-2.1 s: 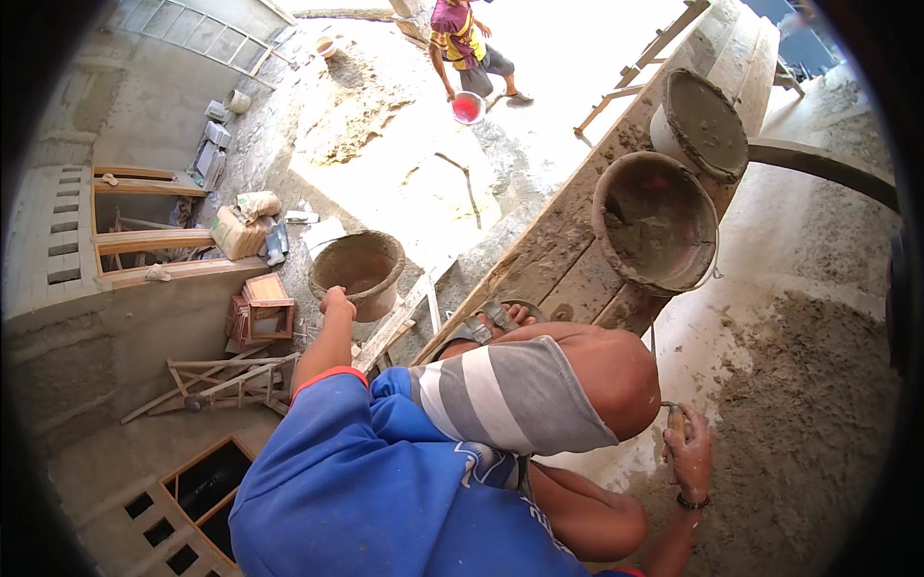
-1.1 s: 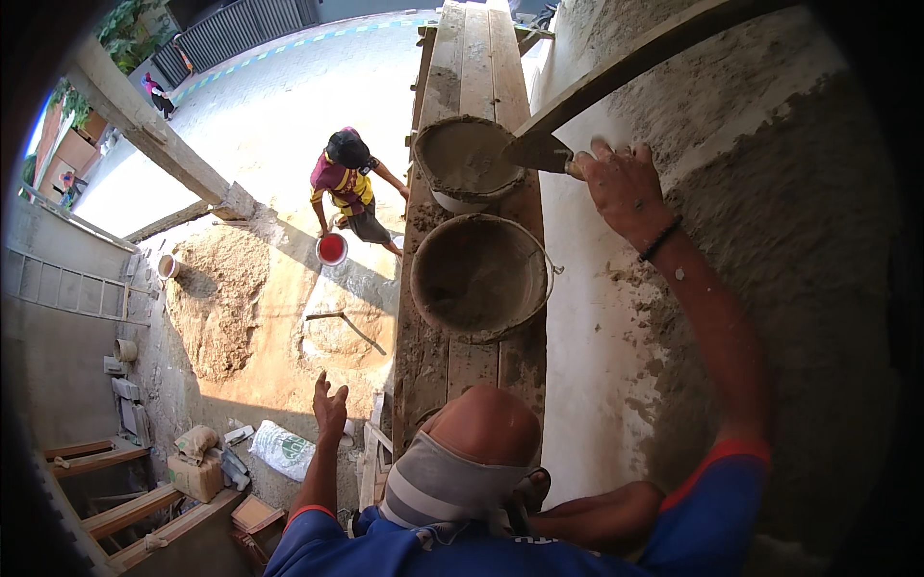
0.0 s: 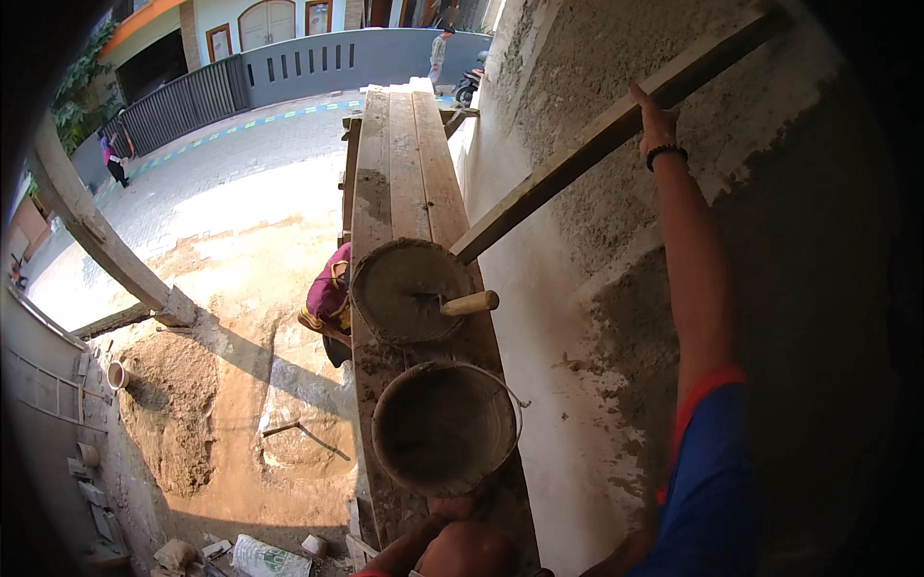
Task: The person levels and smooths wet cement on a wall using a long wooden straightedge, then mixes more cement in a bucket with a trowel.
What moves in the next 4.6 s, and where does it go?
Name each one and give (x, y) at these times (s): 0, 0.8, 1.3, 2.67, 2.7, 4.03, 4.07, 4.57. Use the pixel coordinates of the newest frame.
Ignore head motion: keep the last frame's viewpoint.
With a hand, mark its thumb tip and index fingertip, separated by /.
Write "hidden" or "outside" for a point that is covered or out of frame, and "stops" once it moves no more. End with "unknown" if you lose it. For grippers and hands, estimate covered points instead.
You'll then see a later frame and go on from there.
long wooden straightedge: (635, 110) (764, 287) (771, 555) (613, 548) (610, 543) (667, 484) (666, 483) (692, 478)
left hand: (469, 507)/(473, 496) (488, 497)/(487, 484) (711, 534)/(672, 528) (582, 505)/(580, 504) (576, 501)/(575, 499) (650, 411)/(634, 414) (651, 411)/(635, 413) (681, 420)/(663, 422)
right hand: (629, 87)/(671, 115) (855, 271)/(838, 233) unknown

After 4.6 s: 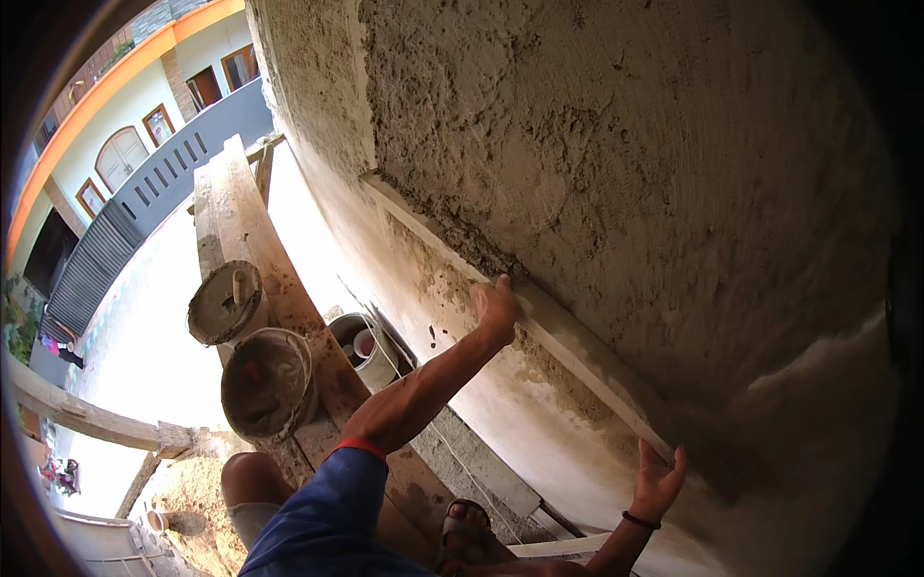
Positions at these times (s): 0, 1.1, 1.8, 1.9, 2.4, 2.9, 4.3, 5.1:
long wooden straightedge: (560, 329) (612, 306) (382, 337) (275, 306) (155, 233) (539, 197) (515, 270) (520, 253)
left hand: (513, 275)/(505, 289) (620, 305)/(595, 308) (383, 314)/(448, 319) (237, 294)/(297, 256) (146, 285)/(182, 241) (422, 205)/(494, 214) (457, 206)/(460, 228) (473, 199)/(468, 222)
right hand: (688, 451)/(680, 436) (795, 489)/(791, 471) unknown

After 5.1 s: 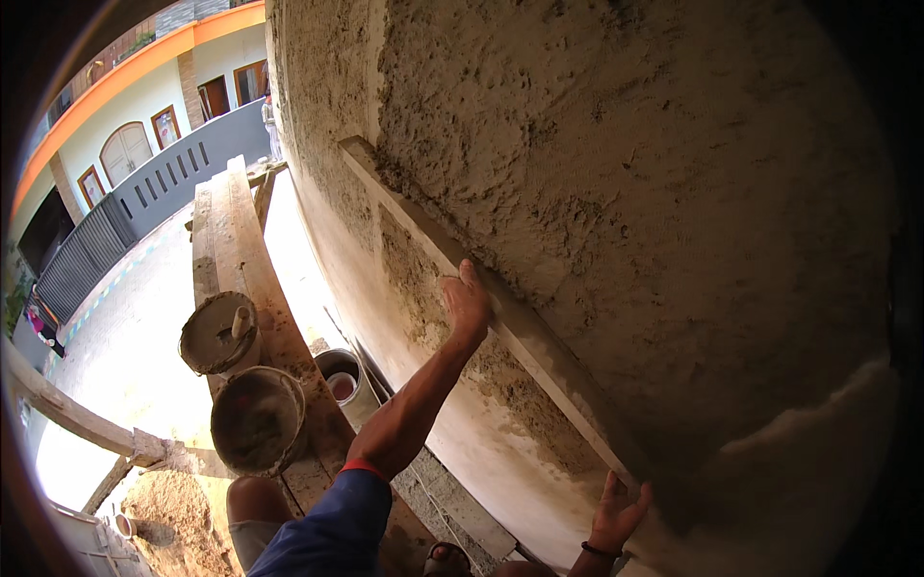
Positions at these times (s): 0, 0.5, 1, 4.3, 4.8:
long wooden straightedge: (508, 317) (517, 289) (570, 276) (230, 185) (394, 178)
left hand: (467, 262)/(460, 282) (438, 192)/(436, 216) (526, 209)/(509, 232) (191, 375)/(216, 357) (232, 387)/(245, 400)
right hand: (650, 486)/(642, 471) (647, 445)/(642, 432) (729, 491)/(719, 464) unknown

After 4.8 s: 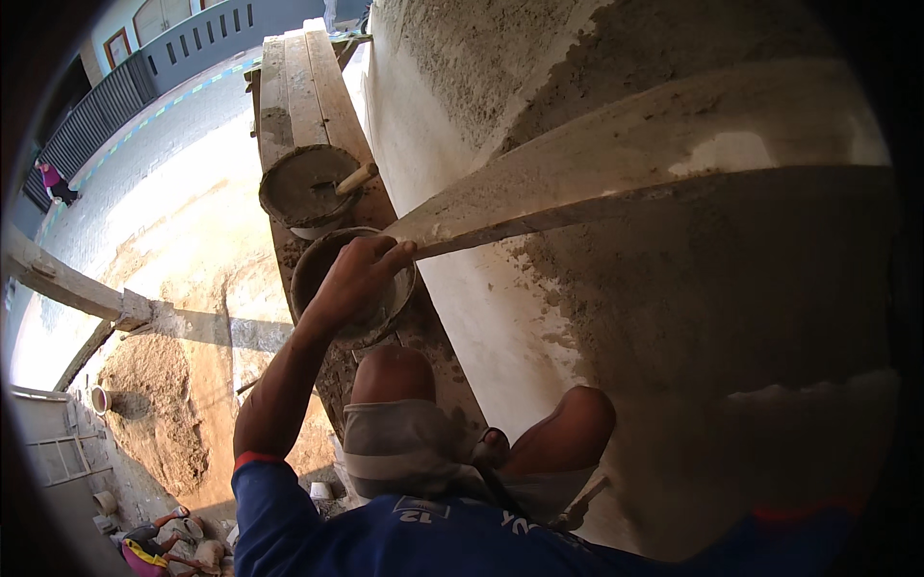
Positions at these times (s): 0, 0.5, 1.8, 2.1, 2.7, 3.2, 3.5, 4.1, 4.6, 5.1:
long wooden straightedge: (657, 147) (691, 309) (556, 346) (555, 294) (573, 295) (589, 253) (596, 239) (616, 231) (635, 240) (656, 220)
left hand: (406, 245)/(395, 262) (608, 234)/(614, 250) (533, 310)/(526, 320) (535, 255)/(521, 264) (558, 251)/(534, 259) (568, 198)/(547, 207) (573, 175)/(551, 185) (614, 186)/(589, 191) (630, 199)/(607, 203) (654, 162)/(628, 164)

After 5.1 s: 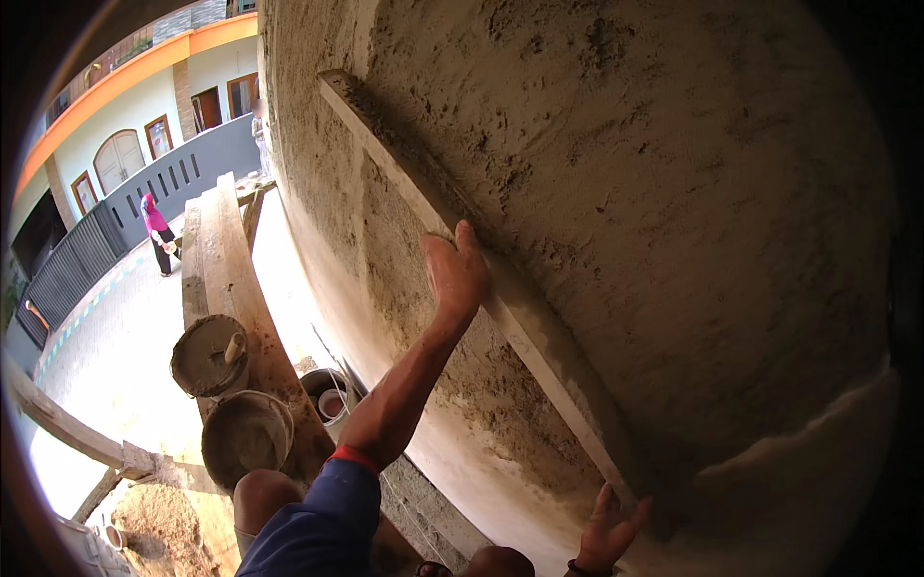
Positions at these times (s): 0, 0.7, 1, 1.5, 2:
long wooden straightedge: (502, 291) (524, 310) (528, 262) (574, 198) (634, 202)
left hand: (464, 223)/(444, 240) (489, 255)/(469, 269) (482, 188)/(464, 209) (450, 66)/(430, 92) (539, 83)/(496, 111)
right hand: (650, 502)/(640, 481) (679, 523)/(667, 497) (688, 504)/(677, 476) (741, 439)/(727, 396) (780, 483)/(770, 444)

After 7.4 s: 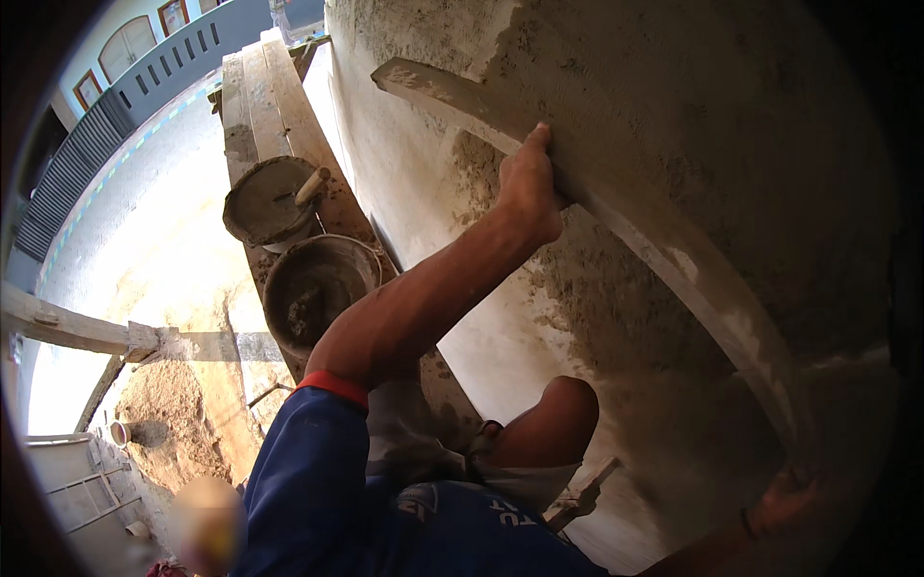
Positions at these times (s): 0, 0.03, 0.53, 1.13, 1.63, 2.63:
long wooden straightedge: (650, 238) (648, 250) (580, 388) (569, 359) (552, 248) (565, 287)
left hand: (540, 133)/(555, 145) (551, 148)/(561, 160) (546, 339)/(543, 347) (545, 319)/(540, 333) (522, 188)/(504, 203) (560, 267)/(542, 278)
right hand: (798, 475)/(818, 473) (781, 473)/(803, 474) (668, 494)/(668, 484) (641, 458)/(634, 450) (628, 386)/(620, 374) (619, 441)/(638, 432)

